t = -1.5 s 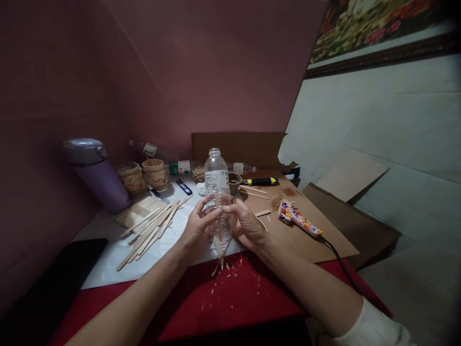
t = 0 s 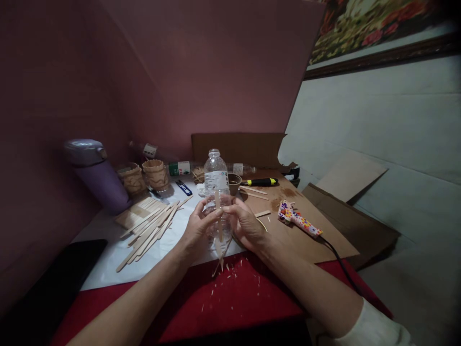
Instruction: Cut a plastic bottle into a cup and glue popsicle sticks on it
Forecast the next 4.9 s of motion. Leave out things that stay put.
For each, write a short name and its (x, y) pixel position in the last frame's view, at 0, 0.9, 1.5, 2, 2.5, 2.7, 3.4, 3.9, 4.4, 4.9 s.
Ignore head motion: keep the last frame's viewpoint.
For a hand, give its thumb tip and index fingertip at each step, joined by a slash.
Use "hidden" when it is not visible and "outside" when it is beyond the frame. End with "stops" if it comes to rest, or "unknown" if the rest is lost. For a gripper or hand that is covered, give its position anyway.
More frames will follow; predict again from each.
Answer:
clear plastic bottle with white label: (217, 198) (218, 199) (219, 200) (221, 194) (219, 192) (219, 190) (188, 172) (164, 168) (174, 173) (193, 179)
large gold-handled scissors: hidden (250, 224) (250, 224) (250, 224) (250, 224) (250, 224) (250, 224) (250, 224) (231, 217) (255, 238)
wooden popsicle stick: (219, 215) (206, 199) (185, 208) (181, 215) (181, 215) (181, 215) hidden hidden hidden hidden
left hand: (223, 209)/(216, 197) (214, 200)/(216, 199) (185, 210)/(190, 212) (221, 206)/(214, 193) (221, 208)/(212, 192) (220, 207)/(212, 191) (194, 192)/(189, 183) (172, 187)/(169, 178) (179, 189)/(179, 184) (192, 193)/(193, 187)
right hand: (223, 209)/(223, 197) (221, 208)/(225, 198) (223, 209)/(225, 200) (223, 208)/(228, 196) (220, 207)/(222, 194) (219, 208)/(221, 194) (238, 185)/(238, 175) (240, 203)/(239, 210) (242, 228)/(239, 220) (261, 225)/(258, 256)

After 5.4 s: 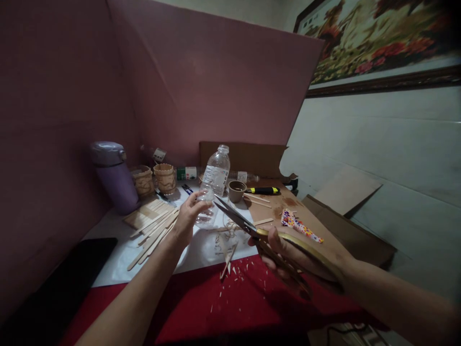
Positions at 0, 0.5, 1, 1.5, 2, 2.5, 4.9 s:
clear plastic bottle with white label: (214, 182) (217, 180) (221, 180) (223, 188) (223, 186) (224, 187) (231, 190)
large gold-handled scissors: (265, 238) (264, 238) (273, 234) (272, 236) (275, 225) (274, 230) (278, 243)
left hand: (211, 202)/(208, 193) (215, 202)/(208, 189) (222, 212)/(211, 188) (221, 214)/(214, 192) (224, 213)/(217, 196) (225, 212)/(217, 195) (226, 218)/(220, 193)
right hand: (266, 230)/(274, 268) (263, 232)/(265, 255) (258, 239)/(272, 253) (258, 243)/(266, 247) (268, 227)/(266, 235) (268, 228)/(266, 241) (268, 254)/(280, 255)

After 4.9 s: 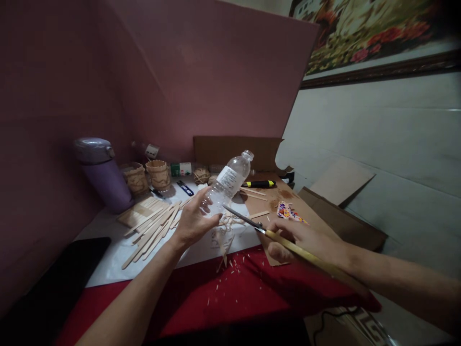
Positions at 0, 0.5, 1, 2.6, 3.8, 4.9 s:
clear plastic bottle with white label: (225, 185) (225, 183) (213, 179) (148, 164) (212, 175) (216, 177)
large gold-handled scissors: (272, 235) hidden hidden (238, 231) stops
small blue thread snips: (185, 188) (185, 188) (185, 188) (184, 175) (210, 198) (218, 202)
left hand: (220, 213)/(215, 188) (219, 213)/(213, 188) (217, 203)/(205, 187) (156, 174)/(152, 178) (215, 200)/(204, 186) (217, 201)/(206, 185)

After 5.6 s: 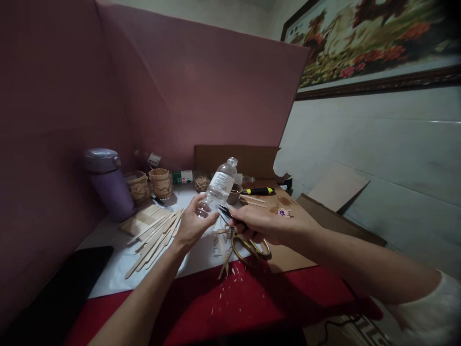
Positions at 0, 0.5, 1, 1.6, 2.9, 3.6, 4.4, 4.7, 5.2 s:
clear plastic bottle with white label: (219, 189) (220, 191) (221, 193) (227, 197) (228, 198) (229, 197) (230, 196) (221, 189) (159, 172)
small blue thread snips: (228, 213) (229, 217) (229, 213) (233, 216) (234, 217) (233, 219) (234, 216) (245, 216) (196, 198)
left hand: (220, 212)/(210, 198) (220, 214)/(212, 200) (220, 212)/(213, 201) (224, 217)/(220, 206) (226, 218)/(220, 207) (226, 219)/(220, 205) (228, 221)/(220, 206) (223, 211)/(211, 198) (171, 182)/(156, 184)
right hand: (228, 209)/(232, 230) (227, 212)/(234, 226) (228, 206)/(233, 224) (231, 214)/(237, 227) (229, 220)/(242, 227) (229, 222)/(239, 228) (229, 215)/(241, 223) (239, 207)/(244, 220) (197, 208)/(197, 206)

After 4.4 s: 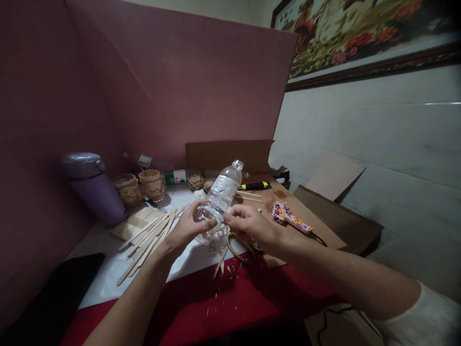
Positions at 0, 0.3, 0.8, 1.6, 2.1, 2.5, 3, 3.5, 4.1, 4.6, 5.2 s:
clear plastic bottle with white label: (220, 194) (211, 187) (144, 174) (190, 183) (201, 184) (213, 188) (218, 191) (220, 195) (220, 197) (223, 198) (226, 204)
large gold-handled scissors: (235, 235) (235, 235) (235, 235) (231, 230) (260, 236) (261, 240) (260, 238) (255, 245) (254, 248) (255, 252) (250, 253)
small blue thread snips: (223, 215) (235, 214) (188, 198) (183, 197) (178, 196) stops
left hand: (218, 220)/(212, 205) (213, 210)/(202, 197) (158, 183)/(143, 186) (196, 195)/(188, 192) (202, 206)/(197, 193) (209, 213)/(205, 193) (214, 218)/(206, 193) (216, 220)/(211, 198) (215, 221)/(213, 199) (216, 223)/(216, 201) (217, 228)/(220, 203)
right hand: (218, 214)/(232, 221) (230, 204)/(236, 218) (191, 208)/(190, 206) (243, 243)/(236, 234) (258, 239)/(262, 241) (254, 245)/(259, 249) (255, 249)/(263, 246) (246, 263)/(255, 249) (248, 268)/(255, 255) (246, 274)/(258, 259) (245, 271)/(252, 257)

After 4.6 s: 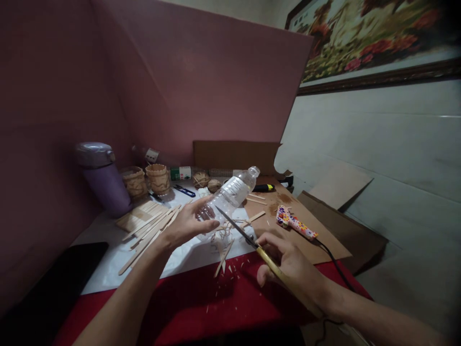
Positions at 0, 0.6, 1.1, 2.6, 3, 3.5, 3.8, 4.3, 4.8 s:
clear plastic bottle with white label: (229, 197) (231, 202) (232, 203) (239, 204) (238, 201) (237, 203) (238, 203) (244, 202) (241, 201)
large gold-handled scissors: (261, 252) (258, 253) (260, 256) (263, 257) (264, 254) (261, 252) (263, 253) (268, 261) (267, 257)
left hand: (221, 221)/(221, 199) (221, 226)/(225, 202) (225, 228)/(224, 200) (225, 226)/(219, 203) (223, 225)/(217, 198) (224, 225)/(217, 200) (225, 225)/(218, 201) (225, 212)/(216, 197) (233, 224)/(225, 204)
right hand: (249, 274)/(261, 260) (250, 271)/(255, 258) (242, 276)/(257, 259) (252, 270)/(259, 259) (256, 263)/(258, 256) (251, 257)/(255, 255) (254, 260)/(259, 257) (252, 276)/(260, 261) (255, 267)/(257, 256)

